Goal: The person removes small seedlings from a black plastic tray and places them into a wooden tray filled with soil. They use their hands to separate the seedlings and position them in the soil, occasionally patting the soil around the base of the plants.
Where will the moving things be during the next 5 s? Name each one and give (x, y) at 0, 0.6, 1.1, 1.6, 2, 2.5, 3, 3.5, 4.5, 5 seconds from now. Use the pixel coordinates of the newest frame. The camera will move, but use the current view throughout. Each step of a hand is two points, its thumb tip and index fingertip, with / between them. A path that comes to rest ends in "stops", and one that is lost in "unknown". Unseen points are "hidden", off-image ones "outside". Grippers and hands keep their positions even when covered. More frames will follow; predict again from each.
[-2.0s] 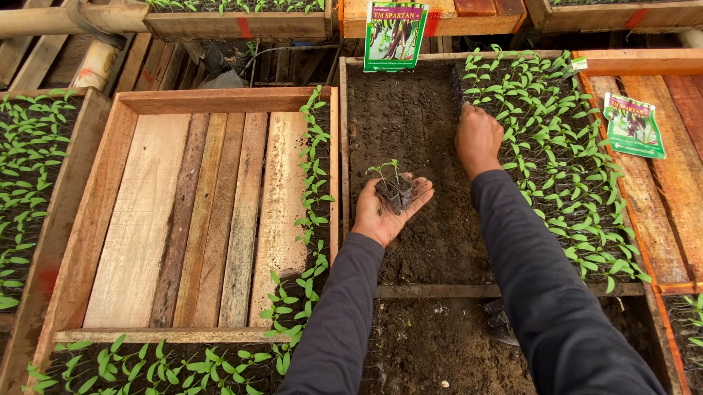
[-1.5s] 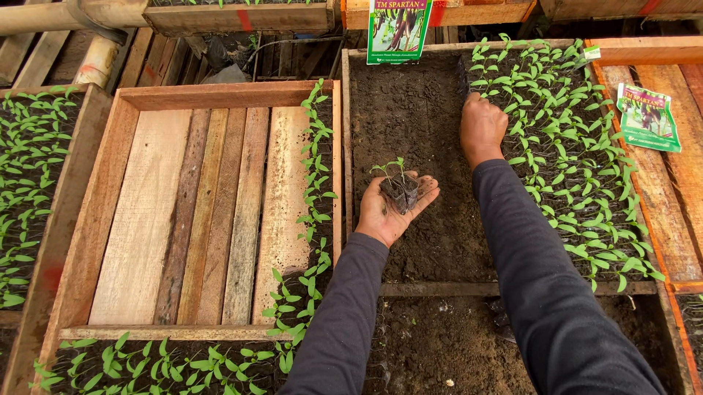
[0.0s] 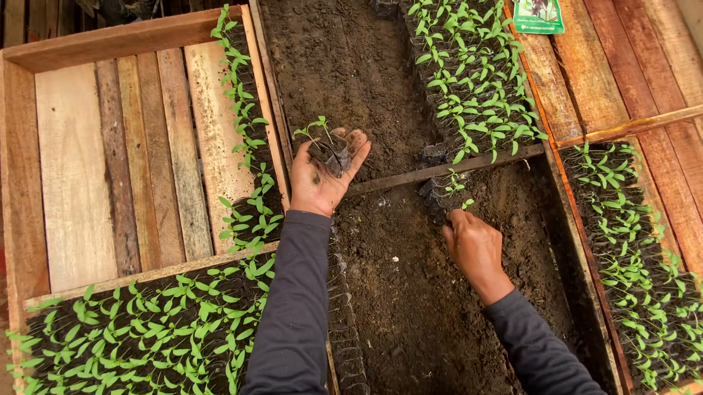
bunch of seedlings in black bags: (330, 154) (327, 139) (333, 116) (323, 117) (314, 120) (328, 120) (325, 119) (321, 122) (312, 148) (325, 171)
small seedling in black bag: hidden hidden hidden hidden hidden hidden hidden outside (394, 101) (458, 237)
left hand: (319, 138)/(341, 129) (316, 124)/(339, 116) (322, 101)/(342, 96) (315, 103)/(332, 97) (306, 104)/(324, 95) (321, 105)/(341, 95) (313, 106)/(334, 90) (311, 106)/(334, 91) (301, 135)/(323, 119) (314, 155)/(336, 140)
right hand: (445, 230)/(453, 223) (418, 111)/(419, 101) (377, 16)/(379, 6) (382, 15)/(382, 6) (385, 65)/(378, 61) (350, 106)/(346, 110) (355, 77)/(350, 77) (385, 9)/(384, 3) (409, 109)/(404, 100) (466, 249)/(471, 244)

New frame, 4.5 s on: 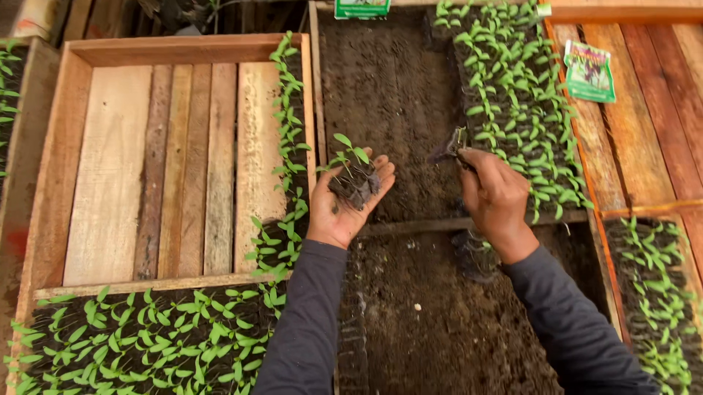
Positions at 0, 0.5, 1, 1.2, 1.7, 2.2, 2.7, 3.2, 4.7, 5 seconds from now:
bunch of seedlings in black bags: (354, 181) (365, 207) (367, 208) (369, 206) (380, 186) (388, 174) (372, 169) (365, 168) (383, 166) (379, 165)
small seedling in black bag: (448, 149) (488, 294) (480, 287) stops
left hand: (346, 167)/(369, 153) (358, 190)/(381, 177) (359, 193)/(383, 178) (361, 192)/(386, 177) (369, 172)/(400, 165) (379, 163)/(400, 153) (360, 157)/(390, 149) (349, 152)/(371, 148) (368, 152)/(399, 144) (362, 153)/(392, 145)
right hand: (464, 160)/(460, 151) (495, 309)/(502, 305) (481, 297)/(488, 296) (488, 300)/(494, 296) (461, 79)/(459, 86) (443, 49)/(438, 44) (437, 42)/(431, 49) (408, 139)/(403, 142) (439, 41)/(435, 34) (441, 40)/(438, 33)

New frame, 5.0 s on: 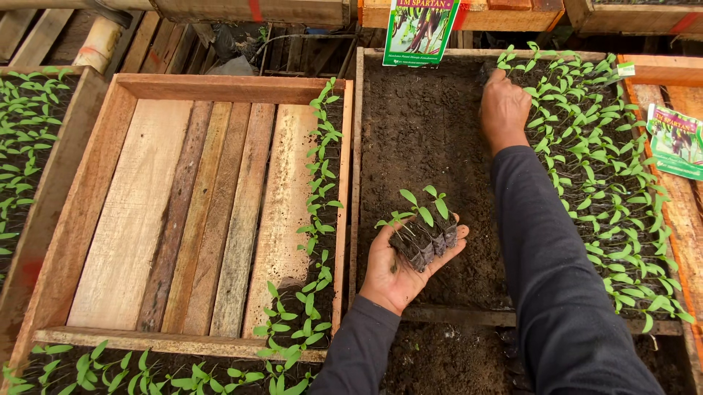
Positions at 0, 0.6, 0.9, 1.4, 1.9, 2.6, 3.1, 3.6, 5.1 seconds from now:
bunch of seedlings in black bags: (424, 236) (401, 270) (415, 301) (418, 304) (430, 323) (296, 258) (276, 239) (284, 241) (295, 247)
left hand: (405, 221)/(441, 213) (381, 263)/(412, 253) (382, 293)/(412, 281) (384, 295)/(403, 277) (403, 320)/(399, 288) (264, 264)/(276, 242) (228, 240)/(257, 229) (244, 241)/(270, 227) (244, 250)/(270, 236)
right hand: (499, 93)/(497, 86) (490, 232)/(491, 229) (471, 290)/(469, 286) (443, 350)/(451, 286) outside/(433, 301) (270, 321)/(291, 239) (277, 275)/(280, 216) (290, 273)/(293, 221) (312, 225)/(296, 219)

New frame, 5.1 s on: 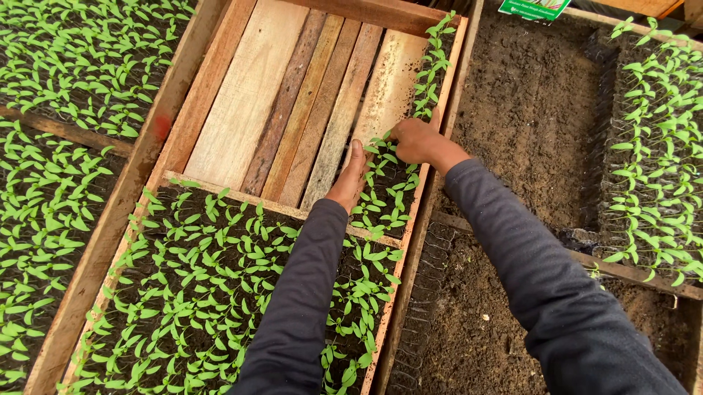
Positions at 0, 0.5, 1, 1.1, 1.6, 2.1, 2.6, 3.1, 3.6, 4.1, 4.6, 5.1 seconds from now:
bunch of seedlings in black bags: hidden hidden hidden hidden hidden (615, 45) (600, 44) (599, 43) (547, 103) (521, 130) (500, 127) (501, 130)
left hand: (361, 142)/(366, 145) (350, 145)/(367, 145) (345, 141)/(363, 149) (341, 136)/(360, 147) (420, 117)/(432, 112) (489, 131)/(507, 133) (519, 115)/(534, 120) (516, 120)/(532, 122) (507, 112)/(518, 113) (493, 121)/(510, 131) (486, 116)/(504, 122) (485, 118)/(504, 121)
right hand: (408, 142)/(390, 137) (401, 139)/(388, 137) (419, 125)/(400, 113) (429, 130)/(414, 114) (524, 161)/(523, 145) (601, 76)/(601, 68) (592, 56)/(596, 51) (596, 52)/(591, 55) (556, 114)/(558, 112) (530, 140)/(536, 136) (591, 55)/(592, 52) (600, 52)/(595, 46)

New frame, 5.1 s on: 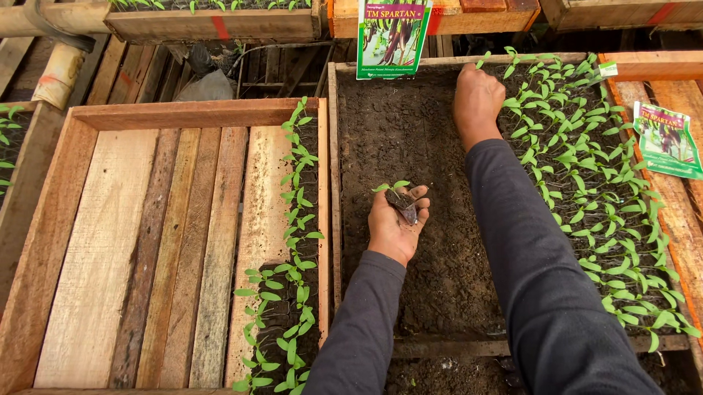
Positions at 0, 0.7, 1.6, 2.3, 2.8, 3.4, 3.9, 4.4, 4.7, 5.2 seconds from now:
bunch of seedlings in black bags: (401, 204) (397, 211) outside outside outside outside (358, 394) outside outside outside
small black bag of soil: hidden hidden (536, 326) (536, 326) (536, 326) (536, 326) (522, 310) outside outside outside
left hand: (383, 191)/(401, 192) (379, 195)/(400, 201) (419, 335)/(448, 332) (430, 371)/(462, 375) (421, 360)/(444, 358) (419, 361)/(444, 362) (343, 353)/(373, 350) outside outside outside
right hand: (477, 86)/(470, 81) (465, 103)/(470, 92) outside outside (566, 363)/(565, 349) (548, 325)/(550, 307) (530, 309)/(533, 293) outside outside outside

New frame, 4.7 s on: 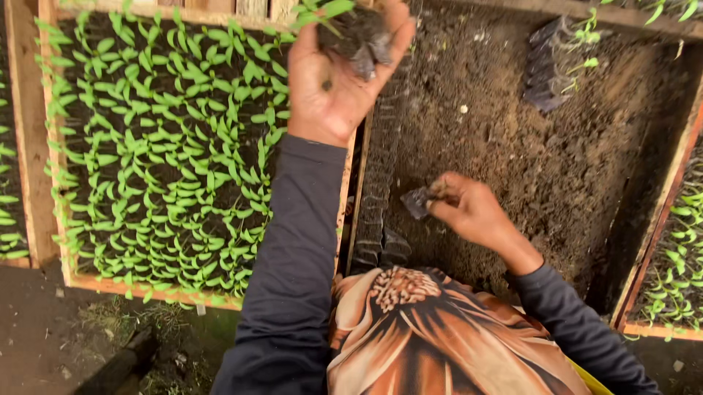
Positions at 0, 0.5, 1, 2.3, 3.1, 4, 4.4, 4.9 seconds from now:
bunch of seedlings in black bags: (356, 35) (388, 100) (391, 112) (451, 34) (446, 32) (468, 53) (458, 57) (452, 41)
small black bag of soil: (417, 202) (393, 233) (393, 235) (402, 223) stops
left hand: (319, 8)/outside (366, 75)/(404, 73) (374, 92)/(407, 88) (447, 5)/(474, 8) (439, 4)/(468, 5) (462, 22)/(480, 29) (456, 28)/(484, 24) (446, 19)/(478, 13)
right hand: (428, 205)/(431, 204) (409, 243)/(393, 224) (416, 246)/(390, 226) outside outside (514, 61)/(516, 55) (528, 39)/(525, 37) outside

